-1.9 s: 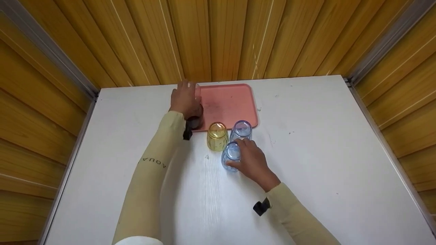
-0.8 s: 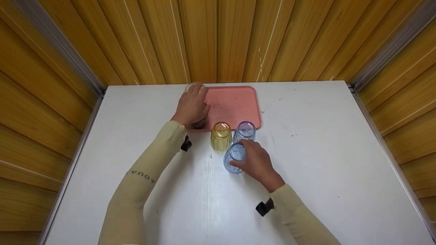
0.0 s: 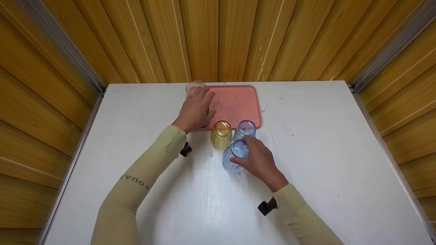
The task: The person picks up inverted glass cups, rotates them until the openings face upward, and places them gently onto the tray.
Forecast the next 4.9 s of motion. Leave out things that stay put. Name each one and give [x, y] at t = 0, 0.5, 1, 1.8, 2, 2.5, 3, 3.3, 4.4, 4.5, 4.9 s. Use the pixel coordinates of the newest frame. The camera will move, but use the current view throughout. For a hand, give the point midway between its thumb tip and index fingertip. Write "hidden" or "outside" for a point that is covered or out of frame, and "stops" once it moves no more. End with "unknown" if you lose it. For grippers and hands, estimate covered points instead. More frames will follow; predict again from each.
blue glass cup: [235, 157] [236, 155] [237, 152] [239, 143] [239, 142] [237, 139] [236, 138] [236, 138] [233, 138] stops
left hand: [219, 106] [219, 110] [223, 116] [231, 129] [232, 132] [234, 138] [236, 140] [236, 141] [232, 141] stops
right hand: [241, 151] [242, 149] [244, 146] [246, 140] [247, 139] [246, 138] [246, 137] [246, 136] [241, 141] stops

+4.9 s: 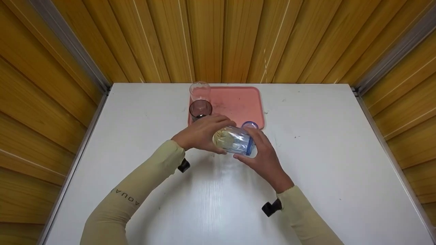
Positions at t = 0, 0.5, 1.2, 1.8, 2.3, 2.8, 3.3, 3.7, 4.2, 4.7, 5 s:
left hand: [235, 142] [235, 143] [239, 142] [244, 142] [245, 140] [246, 141] [246, 144] [249, 145] stops

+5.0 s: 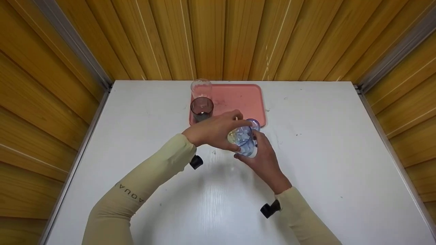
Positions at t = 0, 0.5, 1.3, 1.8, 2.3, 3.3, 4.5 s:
blue glass cup: [243, 139] [243, 136] [240, 125] [239, 118] [239, 113] [241, 106] [239, 102]
blue glass cup: [255, 125] [255, 125] [255, 125] [255, 125] [255, 125] [255, 125] [249, 131]
left hand: [251, 142] [250, 139] [248, 127] [247, 122] [248, 117] [250, 108] [249, 103]
right hand: [247, 145] [248, 143] [252, 140] [253, 138] [254, 136] [255, 133] [252, 127]

